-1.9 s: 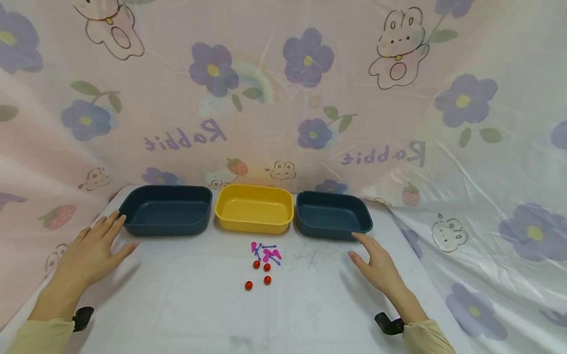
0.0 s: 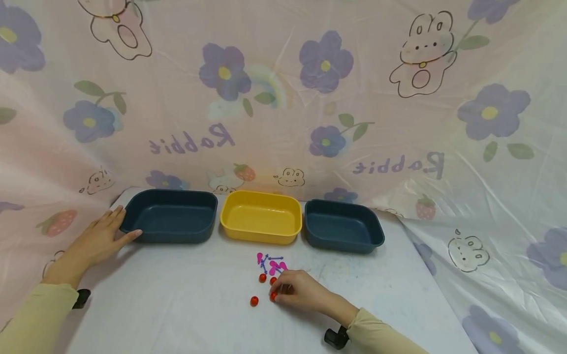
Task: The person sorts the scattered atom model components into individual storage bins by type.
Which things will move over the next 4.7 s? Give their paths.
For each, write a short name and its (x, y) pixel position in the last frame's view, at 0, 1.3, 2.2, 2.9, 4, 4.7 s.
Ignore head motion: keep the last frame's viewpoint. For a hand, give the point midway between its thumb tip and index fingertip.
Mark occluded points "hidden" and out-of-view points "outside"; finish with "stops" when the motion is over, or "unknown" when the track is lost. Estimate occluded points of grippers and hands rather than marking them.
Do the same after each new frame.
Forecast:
red atom ball: (274, 296) (247, 250) (208, 218) (195, 209) hidden (205, 225)
right hand: (274, 300) (247, 252) (208, 220) (193, 210) (211, 212) (257, 234)

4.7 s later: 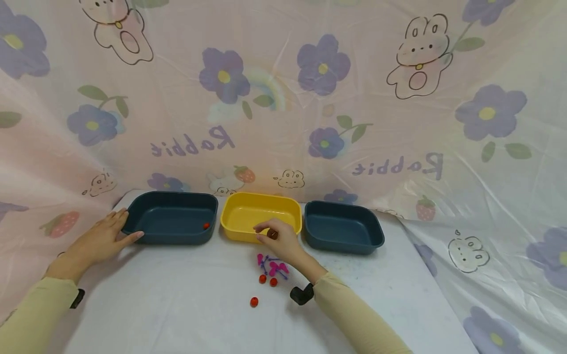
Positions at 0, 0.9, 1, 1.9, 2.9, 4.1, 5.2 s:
red atom ball: (274, 282) (274, 282) (274, 282) (273, 283) (243, 250) (198, 214) (193, 230)
right hand: (257, 235) (277, 283) (277, 284) (273, 287) (244, 253) (197, 217) (197, 210)

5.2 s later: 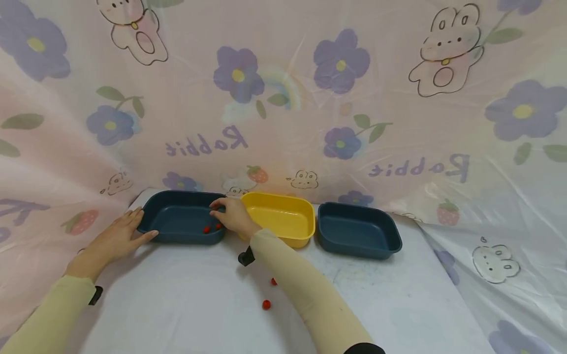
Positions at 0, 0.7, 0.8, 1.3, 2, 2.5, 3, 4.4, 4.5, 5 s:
red atom ball: (274, 281) (274, 281) (274, 281) (274, 281) (274, 281) (275, 283) (276, 283) (261, 251) (255, 246) (227, 223)
right hand: (210, 211) (222, 221) (229, 222) (257, 241) (275, 280) (276, 285) (276, 287) (258, 251) (252, 245) (227, 223)

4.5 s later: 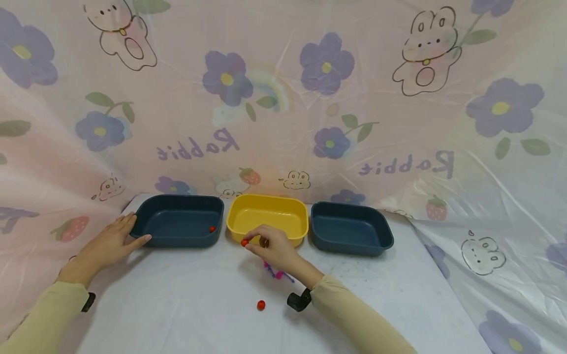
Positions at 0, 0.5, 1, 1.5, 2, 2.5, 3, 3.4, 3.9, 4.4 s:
red atom ball: (245, 243) (215, 221) (202, 214) (200, 212) (197, 210) (164, 224) stops
right hand: (245, 245) (219, 224) (208, 219) (206, 216) (204, 215) (207, 214) (215, 219) (228, 227) (251, 252) (261, 290)

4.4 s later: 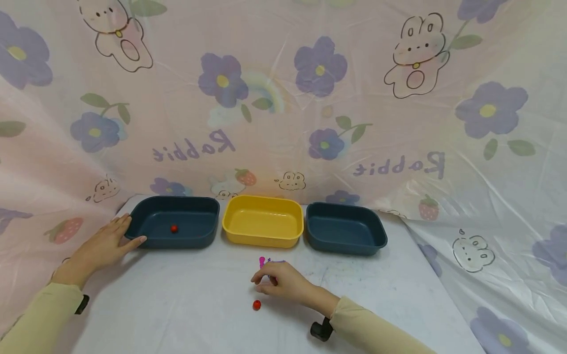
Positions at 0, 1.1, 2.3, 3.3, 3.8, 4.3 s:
red atom ball: (257, 305) (255, 308) (230, 267) (207, 230) (199, 218) (195, 213)
right hand: (256, 289) (256, 312) (231, 270) (207, 231) (198, 221) (195, 216)

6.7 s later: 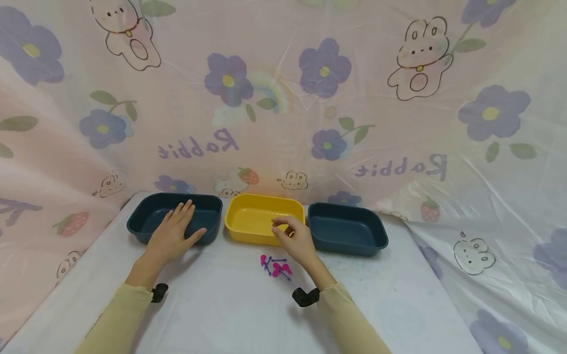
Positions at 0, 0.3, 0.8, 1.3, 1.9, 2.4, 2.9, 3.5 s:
left hand: (199, 219) (222, 220) (239, 221) stops
right hand: (274, 226) (286, 246) (288, 260) stops

